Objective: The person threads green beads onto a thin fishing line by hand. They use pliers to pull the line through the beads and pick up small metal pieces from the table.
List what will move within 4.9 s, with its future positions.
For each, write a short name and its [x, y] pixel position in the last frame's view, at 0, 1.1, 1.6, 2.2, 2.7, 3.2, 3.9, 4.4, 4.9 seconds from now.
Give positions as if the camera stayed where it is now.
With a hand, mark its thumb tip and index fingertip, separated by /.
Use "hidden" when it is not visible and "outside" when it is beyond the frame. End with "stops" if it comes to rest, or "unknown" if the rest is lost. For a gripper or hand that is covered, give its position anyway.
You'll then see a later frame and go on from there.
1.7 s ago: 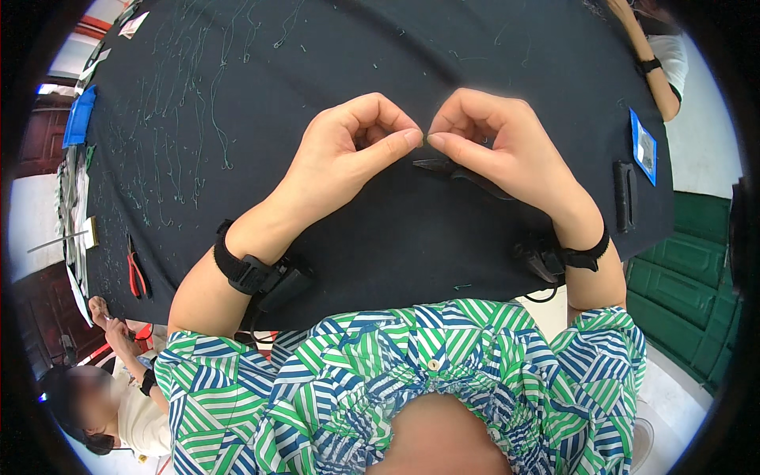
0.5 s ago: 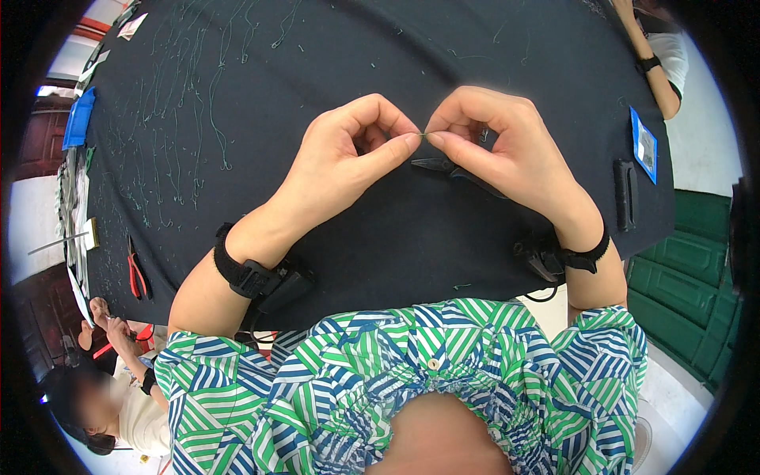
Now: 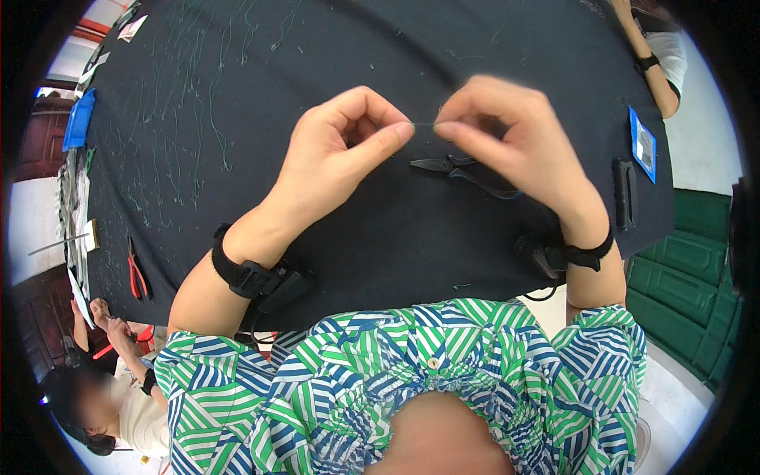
green fishing line with hook: [423, 123] [426, 114] [467, 152] [441, 140] [429, 143] [441, 137] [420, 124] [149, 259] hidden
left hand: [405, 137]/[401, 133] [413, 116]/[410, 118] [437, 141]/[437, 151] [422, 138]/[421, 144] [418, 138]/[414, 140] [433, 143]/[430, 140] [377, 141]/[377, 113] [131, 277]/[126, 266] [56, 207]/[55, 204]
right hand: [449, 130]/[453, 122] [628, 59]/[608, 74] [621, 88]/[625, 78] [576, 40]/[576, 21] [444, 146]/[438, 118] [459, 142]/[460, 127] [484, 118]/[490, 116] [455, 164]/[459, 160] [453, 147]/[460, 145]

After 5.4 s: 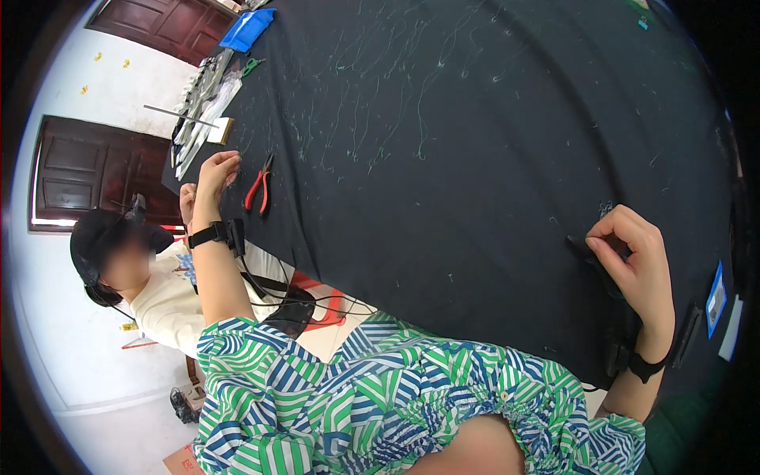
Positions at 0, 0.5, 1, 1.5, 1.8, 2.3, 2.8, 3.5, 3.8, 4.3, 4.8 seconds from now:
green fishing line with beads: hidden hidden hidden hidden hidden [658, 168] [612, 210] [599, 204] [602, 202] [607, 203] [607, 226]
left hand: [236, 156]/[238, 152] [315, 130]/[317, 123] [572, 263]/[568, 263] [585, 186]/[587, 204] [586, 184]/[590, 203] [586, 179]/[592, 199] [600, 210]/[600, 214] [597, 199]/[591, 200] [596, 195]/[596, 190] [590, 155]/[593, 156] [592, 199]/[593, 186]
right hand: [597, 241]/[599, 241] [651, 207]/[655, 208] [663, 182]/[664, 162] [668, 184]/[669, 181] [669, 183]/[670, 181] [667, 177]/[667, 171] [620, 222]/[626, 215] [612, 216]/[614, 211] [614, 214]/[614, 214] [616, 210]/[618, 210] [619, 211]/[618, 210]

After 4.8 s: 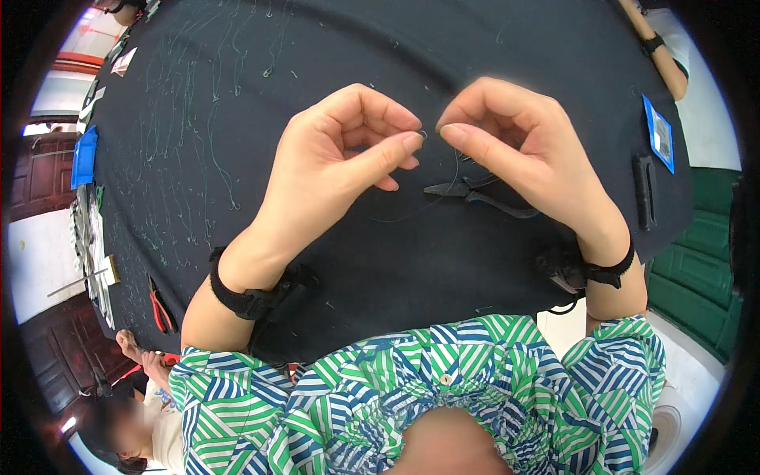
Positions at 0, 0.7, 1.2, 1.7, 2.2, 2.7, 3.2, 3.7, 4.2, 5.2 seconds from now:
green fishing line with beads: [451, 160] [431, 142] [431, 148] [398, 107] [385, 89] [382, 99] [407, 120] [413, 128] [405, 118] [421, 138]
small metal fishing hook: [396, 143] [396, 143] [396, 143] [396, 143] [396, 146] [395, 149] [416, 142] [414, 133] [407, 126] [417, 146]
left hand: [412, 144]/[409, 126] [380, 220]/[374, 190] [411, 141]/[424, 133] [383, 108]/[387, 116] [370, 88]/[379, 92] [371, 98]/[381, 104] [396, 122]/[395, 123] [398, 131]/[398, 135] [394, 120]/[394, 128] [400, 126]/[409, 140]
right hand: [455, 136]/[458, 132] [474, 129]/[477, 125] [461, 153]/[466, 148] [448, 135]/[449, 124] [416, 146]/[420, 137] [415, 153]/[419, 144] [430, 144]/[436, 139] [423, 144]/[424, 148] [421, 144]/[429, 135] [441, 143]/[449, 135]

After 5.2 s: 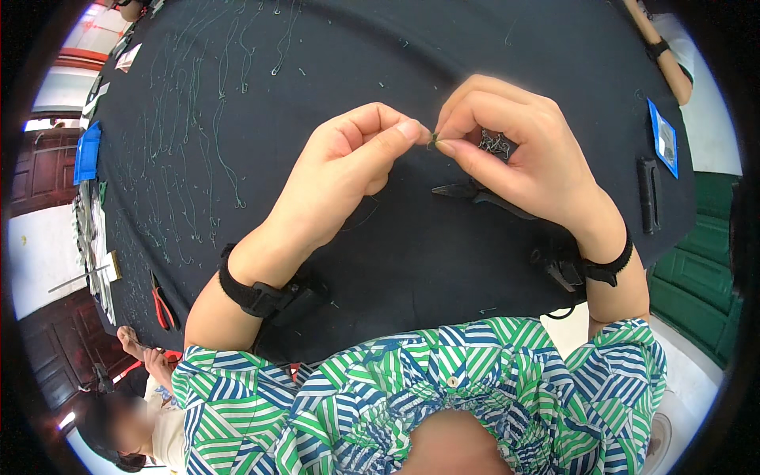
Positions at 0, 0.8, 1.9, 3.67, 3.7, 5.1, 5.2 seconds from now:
green fishing line with beads: [433, 138] [428, 145] [431, 138] [427, 117] [427, 118] [431, 132] [430, 134]
left hand: [413, 126]/[421, 140] [422, 139]/[421, 149] [417, 135]/[414, 143] [381, 101]/[386, 106] [380, 101]/[385, 106] [415, 135]/[416, 134] [416, 137]/[418, 137]
right hand: [454, 144]/[461, 135] [446, 154]/[452, 136] [451, 145]/[451, 132] [580, 30]/[586, 58] [579, 30]/[583, 57] [456, 108]/[457, 99] [454, 108]/[457, 102]

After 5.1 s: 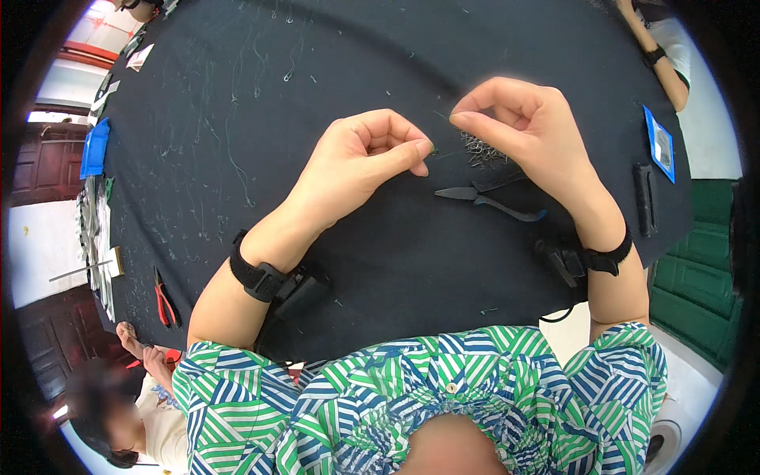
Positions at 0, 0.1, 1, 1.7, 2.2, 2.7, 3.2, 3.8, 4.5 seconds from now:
right hand: [464, 122]/[465, 113] [463, 122]/[465, 116] [454, 136]/[456, 137] [454, 147]/[454, 141] [468, 127]/[463, 109] [450, 149]/[449, 147] [458, 134]/[463, 128] [456, 139]/[458, 133] [456, 149]/[458, 135]

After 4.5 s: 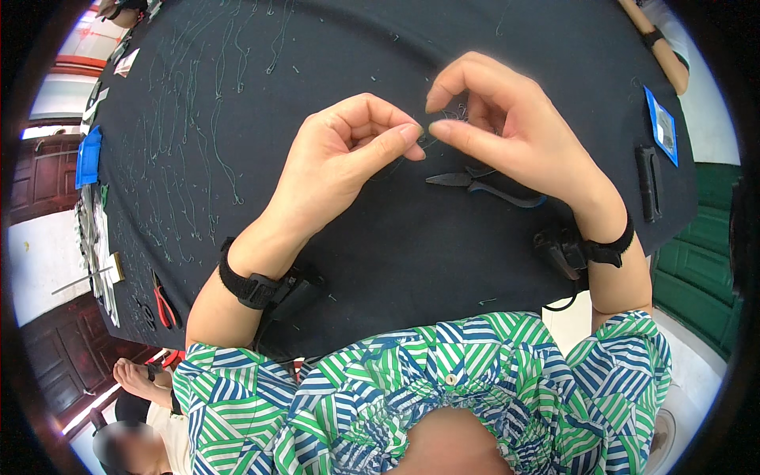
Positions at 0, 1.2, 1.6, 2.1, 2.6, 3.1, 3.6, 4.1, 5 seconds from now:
green fishing line with beads: [426, 133] [422, 139] [416, 132] [398, 123] [404, 126] [408, 132] [399, 122] [410, 129] [411, 128]
left hand: [413, 130]/[415, 131] [410, 145]/[402, 145] [404, 133]/[402, 140] [386, 117]/[379, 121] [391, 128]/[380, 133] [398, 138]/[388, 140] [388, 120]/[378, 123] [398, 146]/[385, 147] [396, 142]/[386, 141]
right hand: [447, 132]/[449, 117] [441, 142]/[440, 133] [432, 119]/[422, 124] [417, 148]/[425, 146] [431, 140]/[437, 125] [410, 135]/[418, 140] [419, 149]/[427, 137] [423, 125]/[424, 115] [426, 134]/[431, 119]

